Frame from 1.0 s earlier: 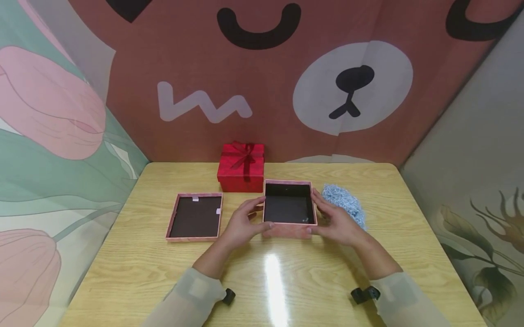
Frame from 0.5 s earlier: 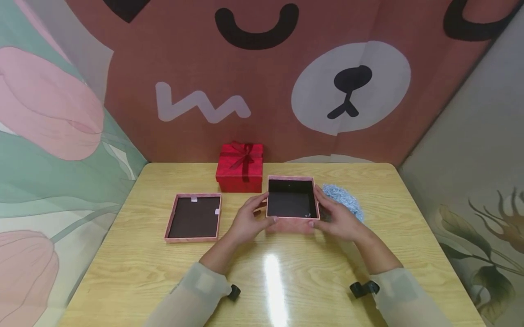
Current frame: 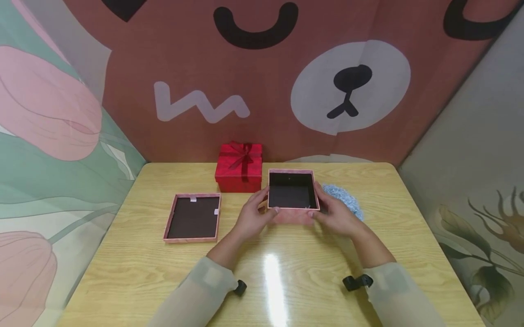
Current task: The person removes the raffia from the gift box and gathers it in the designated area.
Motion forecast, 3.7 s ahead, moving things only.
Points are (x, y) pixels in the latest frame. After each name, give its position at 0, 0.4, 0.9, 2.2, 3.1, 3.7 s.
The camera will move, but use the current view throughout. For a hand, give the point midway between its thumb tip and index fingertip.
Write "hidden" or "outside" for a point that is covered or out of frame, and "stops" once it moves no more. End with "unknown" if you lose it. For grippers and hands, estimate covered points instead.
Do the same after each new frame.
pink gift box base: (293, 196) (293, 187) (294, 179) (296, 168) stops
left hand: (276, 197) (277, 188) (280, 178) (284, 165) (284, 161) (272, 160)
right hand: (313, 197) (314, 189) (314, 178) (316, 165) (315, 159) (296, 161)

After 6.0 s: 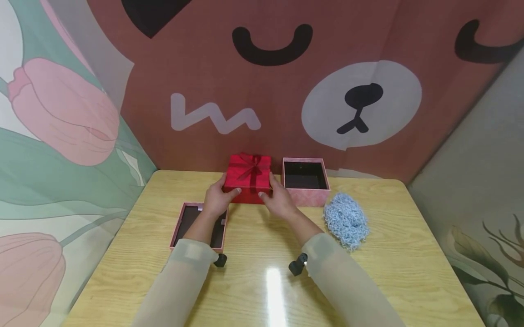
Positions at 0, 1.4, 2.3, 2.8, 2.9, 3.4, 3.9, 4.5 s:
red gift box base: (249, 195) (255, 206) (259, 219) (261, 229) (262, 231) (263, 242) (269, 249) (282, 247)
red lid with ribbon bow: (248, 172) (253, 181) (257, 191) (259, 199) (260, 201) (261, 212) (267, 217) (280, 215)
left hand: (235, 180) (239, 190) (241, 204) (242, 213) (243, 216) (244, 227) (249, 233) (261, 230)
right hand: (267, 182) (275, 189) (280, 203) (283, 211) (283, 213) (285, 225) (291, 232) (304, 231)

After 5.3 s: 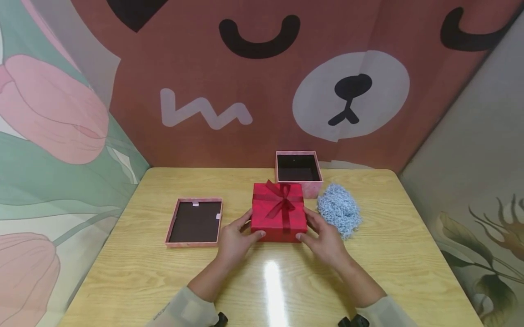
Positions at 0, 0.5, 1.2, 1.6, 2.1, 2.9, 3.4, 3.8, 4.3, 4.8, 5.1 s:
red gift box base: (278, 236) (279, 212) stops
red lid with ribbon bow: (278, 206) (278, 203) (273, 194) (262, 192) (248, 192) (224, 195) (215, 200) (207, 208) (202, 220) (194, 233) (187, 245)
left hand: (260, 220) (260, 216) (252, 208) (241, 205) (226, 206) (200, 210) (192, 215) (183, 220) (177, 235) (171, 249) (164, 258)
right hand: (303, 221) (303, 218) (299, 208) (291, 209) (278, 207) (256, 215) (246, 222) (239, 228) (232, 233) (222, 244) (215, 256)

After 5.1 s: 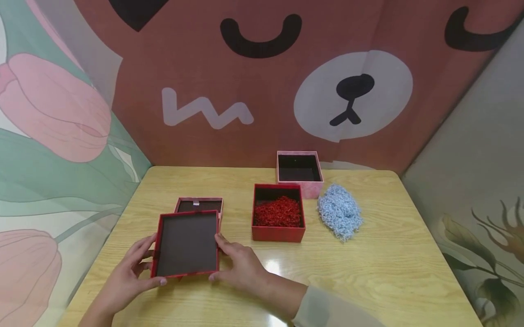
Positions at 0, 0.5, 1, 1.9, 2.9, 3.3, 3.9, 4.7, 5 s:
red lid with ribbon bow: (187, 244) (176, 263) (174, 277) (181, 278) (172, 273) stops
left hand: (164, 256) (156, 271) (152, 284) (156, 285) (167, 260) (183, 246) (210, 233) (245, 219) (255, 214)
right hand: (214, 255) (205, 275) (203, 292) (206, 290) (221, 266) (230, 260) (246, 242) (269, 215) (272, 210)

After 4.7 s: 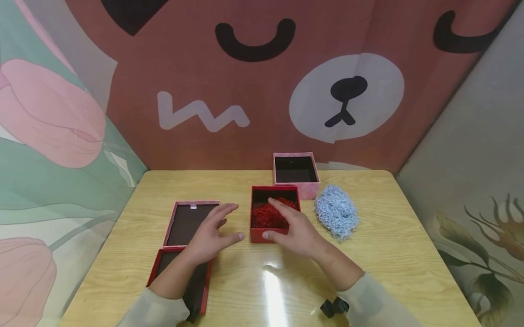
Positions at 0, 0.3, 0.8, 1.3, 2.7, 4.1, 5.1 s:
red raffia bunch: (270, 215) (270, 215) (270, 215) (270, 215) (257, 215) (257, 219) (266, 213)
left hand: (243, 222) (253, 216) (262, 214) stops
right hand: (267, 217) (270, 211) (270, 205) (270, 206) (265, 214) (261, 228) (268, 217)

